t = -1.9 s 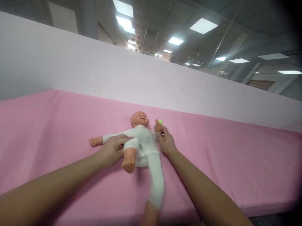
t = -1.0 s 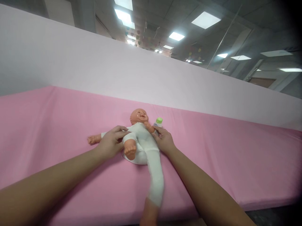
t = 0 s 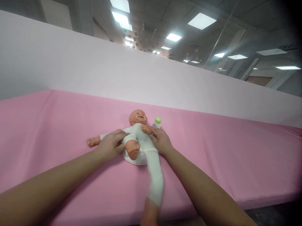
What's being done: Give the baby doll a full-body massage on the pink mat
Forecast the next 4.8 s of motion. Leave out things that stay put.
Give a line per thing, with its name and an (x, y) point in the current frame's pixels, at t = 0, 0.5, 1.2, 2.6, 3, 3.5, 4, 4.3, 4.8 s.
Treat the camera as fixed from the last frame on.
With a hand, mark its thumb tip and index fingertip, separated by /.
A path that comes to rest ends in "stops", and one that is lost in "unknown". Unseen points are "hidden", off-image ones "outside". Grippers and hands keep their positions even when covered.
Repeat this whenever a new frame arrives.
baby doll in white: (142, 145) (141, 145) (130, 147) (134, 145) stops
left hand: (128, 142)/(131, 141) (132, 167)/(145, 162) (126, 138)/(123, 132) (125, 141)/(130, 134) (125, 141)/(131, 136) (116, 128)/(111, 123) (127, 144)/(127, 139) (128, 144)/(132, 127) (121, 128)/(120, 121)
right hand: (150, 135)/(148, 126) (166, 130)/(176, 123) (136, 169)/(132, 140) (151, 140)/(148, 129) (141, 151)/(140, 135) (127, 221)/(120, 199) (145, 145)/(142, 137) (146, 144)/(140, 135) (141, 173)/(137, 160)

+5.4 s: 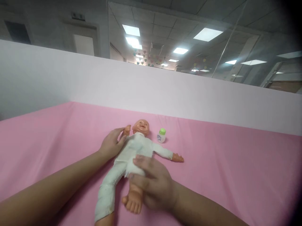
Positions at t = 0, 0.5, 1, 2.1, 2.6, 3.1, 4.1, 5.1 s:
left hand: (127, 136)/(127, 130) (131, 141)/(135, 136) (117, 130)/(117, 131) (113, 130)/(114, 131) (132, 143)/(137, 136) (114, 130)/(114, 132) (116, 129)/(117, 131) (115, 132)/(114, 130)
right hand: (136, 190)/(130, 180) (145, 164)/(140, 150) outside/(118, 217) outside (147, 160)/(145, 150) (127, 217)/(125, 210) (126, 207)/(125, 194) (129, 207)/(126, 188)

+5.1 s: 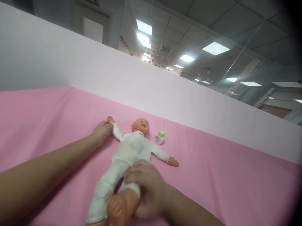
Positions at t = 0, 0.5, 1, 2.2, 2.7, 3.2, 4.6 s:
baby doll in white: (132, 154) (132, 155) (136, 155) (137, 157) (135, 157) (133, 154) (138, 153)
left hand: (115, 125)/(114, 123) (113, 127)/(113, 124) (133, 139)/(130, 143) unknown
right hand: (125, 204)/(125, 184) outside/(118, 197) (147, 147)/(151, 158) (146, 154)/(145, 143) (161, 151)/(162, 139) (163, 150)/(155, 140) unknown

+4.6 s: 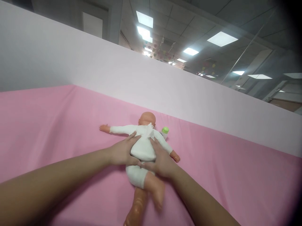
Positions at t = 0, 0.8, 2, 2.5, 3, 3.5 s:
left hand: (138, 164)/(139, 134) (140, 154)/(141, 135) (140, 160)/(139, 160) (140, 157)/(137, 159) (140, 150)/(143, 146) (140, 150)/(145, 139)

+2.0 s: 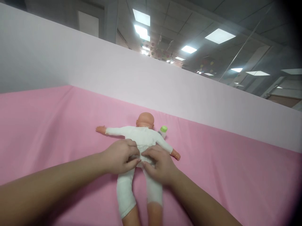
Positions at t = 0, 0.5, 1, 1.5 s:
left hand: (138, 160)/(137, 160) (138, 157)/(135, 159) (138, 150)/(141, 146) (138, 150)/(143, 139)
right hand: (144, 162)/(141, 155) (142, 163)/(141, 154) (146, 155)/(144, 145) (145, 155)/(145, 138)

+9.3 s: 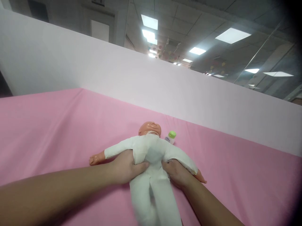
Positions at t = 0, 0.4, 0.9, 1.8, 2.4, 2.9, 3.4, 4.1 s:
baby doll in white: (151, 164) (146, 156) (150, 156) (146, 155) (143, 161) (142, 159) (143, 165) (142, 163)
left hand: (147, 163)/(152, 156) (144, 152)/(132, 152) unknown
right hand: (160, 161)/(154, 162) (160, 154)/(164, 160) (155, 178)/(154, 143) (164, 186)/(155, 147) (159, 165)/(156, 155) (151, 122)/(153, 118) (153, 127)/(156, 120) (153, 125)/(155, 122)

